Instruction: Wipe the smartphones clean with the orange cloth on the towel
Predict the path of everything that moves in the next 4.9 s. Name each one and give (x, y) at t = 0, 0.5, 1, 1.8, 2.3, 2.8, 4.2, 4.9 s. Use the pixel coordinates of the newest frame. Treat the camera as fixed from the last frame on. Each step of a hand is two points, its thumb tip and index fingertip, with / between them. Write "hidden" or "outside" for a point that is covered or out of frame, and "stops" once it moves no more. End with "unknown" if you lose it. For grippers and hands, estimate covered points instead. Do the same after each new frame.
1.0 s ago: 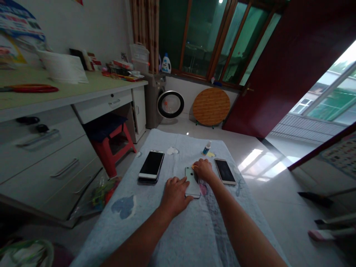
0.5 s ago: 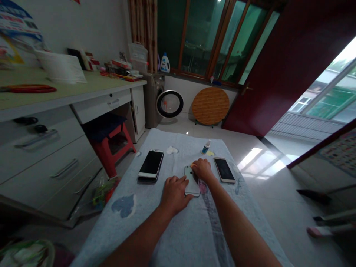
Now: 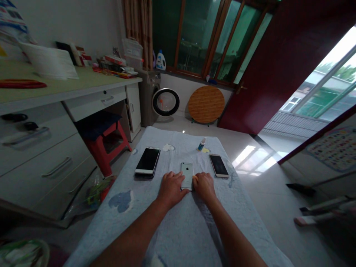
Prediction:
orange cloth: (194, 177) (194, 174) (184, 162) (186, 167) (188, 171) (185, 172) (190, 162) (188, 161)
left hand: (189, 191)/(186, 178) (188, 191)/(186, 178) (187, 191)/(187, 179) (181, 189)/(183, 170) (187, 191)/(186, 172) (187, 189)/(183, 169) (188, 191)/(186, 178) (188, 190)/(186, 177)
right hand: (195, 177)/(196, 180) (195, 173)/(195, 175) (183, 161)/(184, 162) (181, 188)/(179, 189) (188, 173)/(187, 174) (184, 177)/(183, 176) (188, 164)/(188, 166) (187, 162)/(187, 162)

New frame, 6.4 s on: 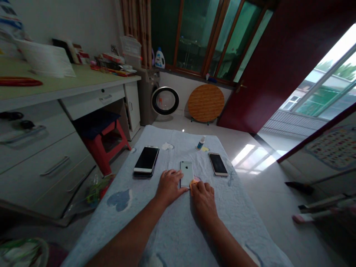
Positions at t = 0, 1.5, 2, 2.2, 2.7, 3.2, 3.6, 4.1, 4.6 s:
orange cloth: (194, 182) (187, 161) (179, 161) (185, 160) (193, 170) (193, 180) (190, 162) (187, 161) (188, 164)
left hand: (187, 189)/(185, 176) (186, 189)/(186, 177) (187, 189)/(186, 177) (186, 189)/(185, 177) (186, 189)/(185, 177) (186, 190)/(185, 177) (186, 189)/(185, 177) (186, 189)/(185, 176) (185, 188)/(181, 165)
right hand: (193, 190)/(191, 186) (186, 165)/(186, 166) (179, 161)/(180, 162) (186, 161)/(186, 161) (193, 169)/(193, 171) (194, 179)/(193, 181) (188, 166)/(188, 164) (186, 164)/(186, 163) (181, 168)/(179, 168)

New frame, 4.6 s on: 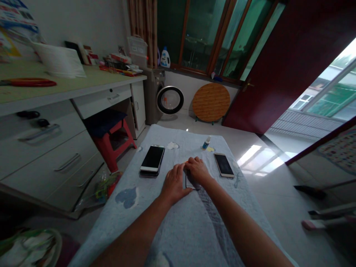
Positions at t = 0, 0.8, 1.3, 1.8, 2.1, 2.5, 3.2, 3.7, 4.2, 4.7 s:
orange cloth: (194, 164) (195, 171) (185, 162) (197, 163) (192, 176) (197, 183) (200, 187) (193, 187) (190, 190) (195, 189)
left hand: (190, 188)/(187, 165) (191, 191)/(190, 173) (192, 190)/(191, 173) (192, 189)/(190, 173) (184, 178)/(190, 173) (189, 184)/(189, 173) (187, 181)/(190, 174) stops
right hand: (186, 168)/(184, 167) (195, 173)/(193, 173) (186, 164)/(184, 164) (195, 166)/(195, 165) (191, 180)/(189, 177) (196, 185)/(195, 184) (200, 187)/(201, 188) (193, 186)/(193, 187) (190, 190)/(189, 193) (195, 188)/(195, 191)

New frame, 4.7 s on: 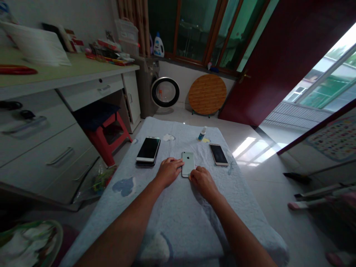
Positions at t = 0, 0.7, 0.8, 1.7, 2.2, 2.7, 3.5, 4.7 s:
orange cloth: (190, 177) (189, 176) (189, 176) (187, 172) (181, 165) (180, 172) (190, 154) (194, 162)
left hand: (180, 170)/(185, 163) (181, 171)/(185, 163) (181, 171)/(185, 163) (185, 178)/(183, 158) (184, 177)/(180, 151) (183, 177)/(180, 152) (185, 178)/(186, 165) (185, 177)/(186, 164)
right hand: (191, 176)/(190, 178) (185, 175)/(184, 177) (190, 175)/(189, 178) (188, 175)/(183, 176) (183, 167)/(181, 168) (182, 172)/(179, 173) (190, 154)/(189, 156) (196, 162)/(194, 165)

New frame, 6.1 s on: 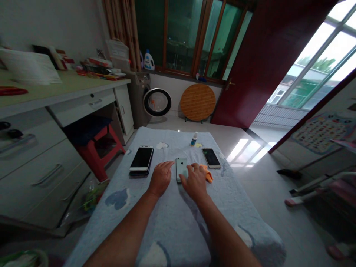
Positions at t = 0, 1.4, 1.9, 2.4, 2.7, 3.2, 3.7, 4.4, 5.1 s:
orange cloth: (207, 174) (207, 174) (207, 174) (207, 174) (207, 174) (207, 174) (202, 171) (197, 171) (195, 173)
silver iPhone with black front: (182, 170) (183, 170) (181, 169) (209, 154) (210, 154) stops
large white smartphone: (142, 159) (142, 159) (142, 159) (142, 159) (142, 159) (142, 159) (142, 159) (144, 159) (153, 156)
left hand: (169, 169)/(176, 163) (169, 173)/(174, 166) (169, 172)/(174, 166) (170, 171)/(174, 164) (171, 171)/(175, 164) (172, 171)/(177, 165) (175, 170)/(180, 163) (154, 164)/(137, 151) (157, 164)/(146, 149)
right hand: (183, 174)/(188, 169) (189, 172)/(187, 170) (179, 175)/(186, 165) (207, 159)/(213, 151) (209, 158)/(215, 152) (208, 159)/(214, 154) (203, 167)/(202, 164) (198, 171)/(197, 165) (197, 172)/(196, 173)

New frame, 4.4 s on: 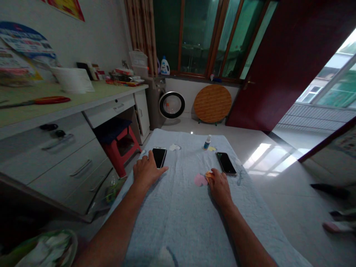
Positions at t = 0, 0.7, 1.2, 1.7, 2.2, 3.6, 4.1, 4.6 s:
orange cloth: (210, 177) (208, 178) (206, 177) (198, 176) (196, 179) (196, 166) (184, 166) (198, 166)
large white smartphone: (157, 160) (165, 158) (189, 177) (191, 180) stops
left hand: (166, 166)/(151, 152) (169, 166)/(159, 151) (190, 186)/(184, 170) (192, 197)/(189, 175) (194, 197)/(190, 178) stops
right hand: (210, 176)/(210, 170) (209, 178)/(208, 178) (207, 178)/(206, 178) (199, 174)/(196, 172) (197, 185)/(193, 184) (196, 167)/(193, 168) (186, 166)/(184, 169) (199, 167)/(196, 168)

